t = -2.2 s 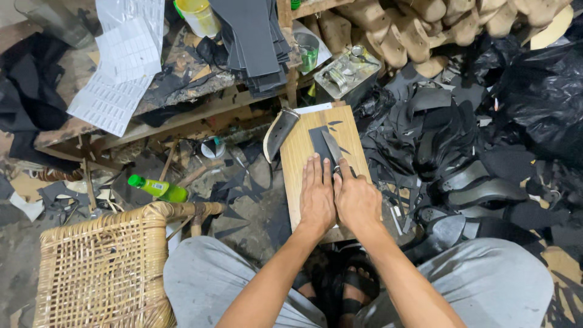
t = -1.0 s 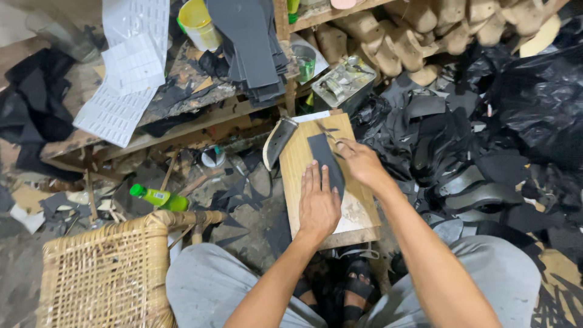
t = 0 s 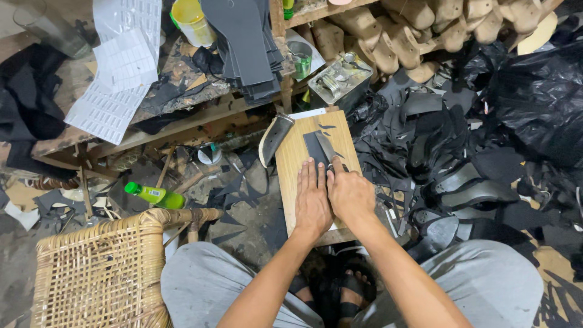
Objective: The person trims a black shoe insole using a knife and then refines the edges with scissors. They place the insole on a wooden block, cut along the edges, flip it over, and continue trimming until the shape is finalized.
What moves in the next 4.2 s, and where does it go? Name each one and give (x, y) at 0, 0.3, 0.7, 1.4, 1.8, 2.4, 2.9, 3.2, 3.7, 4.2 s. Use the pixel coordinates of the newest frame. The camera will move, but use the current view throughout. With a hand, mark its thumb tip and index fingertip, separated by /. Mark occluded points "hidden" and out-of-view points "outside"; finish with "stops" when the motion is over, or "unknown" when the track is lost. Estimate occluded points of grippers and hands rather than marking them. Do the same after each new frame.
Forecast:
black shoe insole: (320, 157) (319, 157) (317, 157) (326, 166) (343, 185) (321, 188) (319, 185) (316, 182) (313, 175) (313, 174)
knife with dark handle: (333, 159) (333, 159) (330, 158) (373, 146) (378, 135) (366, 140) (335, 159) stops
left hand: (328, 190)/(321, 164) (332, 196)/(325, 167) (334, 196)/(321, 164) (341, 192)/(317, 154) (341, 178)/(323, 151) (317, 168)/(322, 151) (309, 162)/(308, 155) (307, 160)/(305, 153) (302, 156)/(300, 149) (300, 156)/(300, 149)
right hand: (329, 173)/(336, 160) (327, 172)/(336, 158) (322, 167)/(333, 155) (360, 165)/(363, 162) (348, 168)/(361, 149) (354, 163)/(357, 159) (342, 188)/(348, 158) (340, 182)/(347, 163) (330, 183)/(324, 183) (328, 199)/(323, 183)

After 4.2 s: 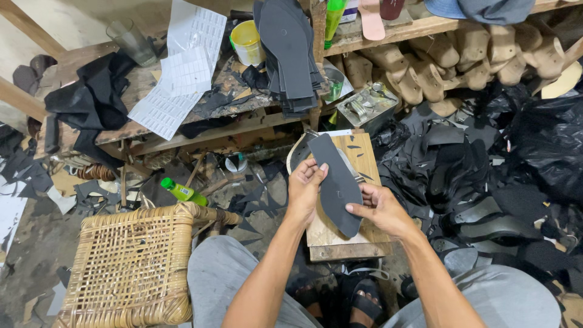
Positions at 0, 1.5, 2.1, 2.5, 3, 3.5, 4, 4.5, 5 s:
black shoe insole: (336, 185) (352, 181) (355, 175) (353, 173) (352, 172) (352, 172) (353, 170) (346, 181) (346, 181)
knife with dark handle: (358, 177) (386, 186) (365, 201) (364, 199) (365, 199) (363, 198) (362, 194) (362, 189) (359, 182)
left hand: (327, 166)/(326, 161) (362, 213)/(347, 187) (361, 217)/(348, 192) (358, 216)/(350, 192) (356, 214)/(350, 193) (355, 216)/(350, 193) (355, 218)/(351, 192) (356, 219)/(350, 192) (358, 224)/(350, 192)
right hand: (349, 210)/(345, 195) (386, 203)/(391, 184) (363, 217)/(364, 197) (361, 215)/(363, 196) (361, 215)/(363, 197) (361, 215)/(364, 197) (360, 210)/(362, 192) (359, 204)/(360, 187) (355, 196)/(357, 180)

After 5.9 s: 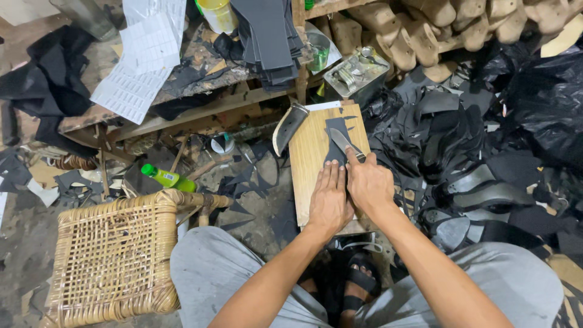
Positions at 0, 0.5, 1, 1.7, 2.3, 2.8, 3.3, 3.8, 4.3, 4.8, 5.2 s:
black shoe insole: (338, 155) (335, 154) (336, 153) (343, 157) (353, 162) (359, 155) (342, 155) (341, 158) (343, 162) stops
knife with dark handle: (351, 150) (346, 144) (348, 141) (344, 115) (365, 133) (370, 133) (369, 136) (360, 163) (355, 167) stops
left hand: (347, 199)/(341, 165) (348, 202)/(338, 165) (350, 198)/(339, 166) (354, 194)/(341, 166) (360, 189)/(359, 164) (365, 193)/(370, 170) (341, 183)/(338, 162) (355, 183)/(338, 160) (352, 184)/(338, 161) (346, 182)/(337, 160) (348, 181)/(338, 160)
right hand: (349, 166)/(349, 148) (344, 158)/(345, 140) (347, 155)/(348, 137) (345, 122)/(345, 120) (370, 139)/(363, 129) (379, 139)/(368, 129) (374, 142)/(369, 128) (361, 177)/(358, 158) (353, 181)/(351, 162) (351, 179)/(350, 161) (351, 177)/(350, 159)

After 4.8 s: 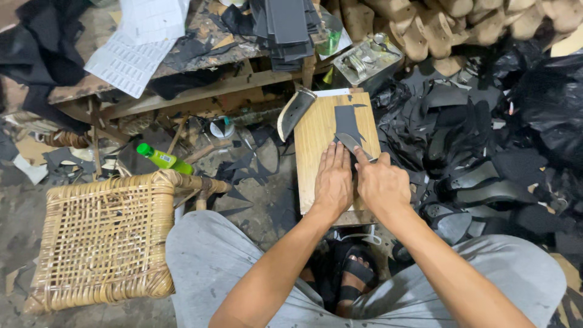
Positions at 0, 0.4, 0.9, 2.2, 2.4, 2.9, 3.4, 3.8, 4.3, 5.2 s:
black shoe insole: (351, 151) (351, 151) (349, 148) (348, 143) (348, 143) (347, 143) (346, 142) (347, 141) (345, 139) (342, 136)
knife with dark handle: (360, 153) (361, 152) (360, 149) (360, 145) (359, 143) (358, 141) (359, 140) (358, 138) (356, 135) (353, 129)
right hand: (358, 167)/(358, 149) (357, 165)/(358, 146) (356, 161)/(356, 142) (356, 157)/(356, 138) (356, 156)/(356, 137) (353, 154)/(352, 135) (357, 153)/(357, 134) (355, 150)/(355, 131) (352, 147)/(352, 128) (350, 142)/(351, 123)

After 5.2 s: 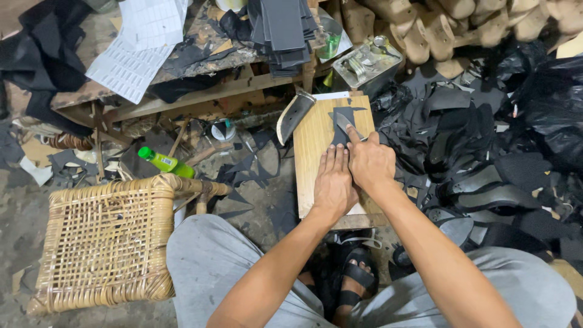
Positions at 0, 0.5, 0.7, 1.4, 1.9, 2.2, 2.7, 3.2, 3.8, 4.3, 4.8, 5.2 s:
black shoe insole: (342, 139) (345, 142) (344, 141) (342, 139) (339, 138) (347, 141) (347, 140) (349, 143) (371, 172) (395, 164) (358, 183) (355, 192)
knife with dark handle: (353, 133) (359, 137) (358, 134) (354, 130) (346, 112) (362, 119) (361, 125) (361, 103) (397, 137) (409, 133) (392, 141) (385, 144)
left hand: (352, 184)/(344, 148) (352, 181)/(344, 150) (353, 183)/(344, 150) (351, 186)/(343, 150) (357, 182)/(343, 153) (359, 178)/(344, 150) (356, 180)/(343, 151) (360, 179)/(344, 150) (379, 176)/(373, 142) (414, 204)/(401, 153) (344, 138)/(344, 131) (331, 130)/(340, 138)
right hand: (350, 146)/(350, 126) (357, 149)/(357, 131) (354, 145)/(354, 127) (351, 142)/(351, 124) (344, 122)/(345, 107) (362, 132)/(360, 116) (357, 137)/(355, 119) (357, 106)/(357, 99) (381, 142)/(377, 136) (404, 148)/(378, 129) (365, 166)/(372, 141) (362, 167)/(364, 150)

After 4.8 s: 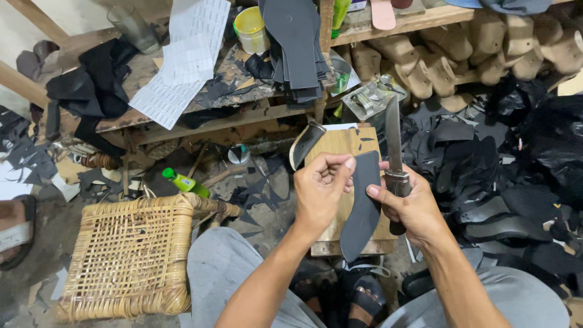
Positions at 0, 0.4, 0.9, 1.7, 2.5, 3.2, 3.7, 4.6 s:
black shoe insole: (363, 206) (361, 214) (362, 220) (364, 187) stops
knife with dark handle: (395, 169) (389, 171) (382, 176) (378, 179) (372, 182) stops
left hand: (351, 164)/(351, 158) (339, 157)/(347, 165) (358, 172)/(358, 172) (361, 199)/(358, 177) (367, 203)/(358, 181) stops
right hand: (370, 190)/(377, 168) (367, 191)/(370, 176) (369, 192)/(362, 184) (376, 192)/(375, 175) (370, 195)/(368, 178) (368, 193)/(367, 174) (368, 196)/(368, 177) (370, 198)/(369, 179)

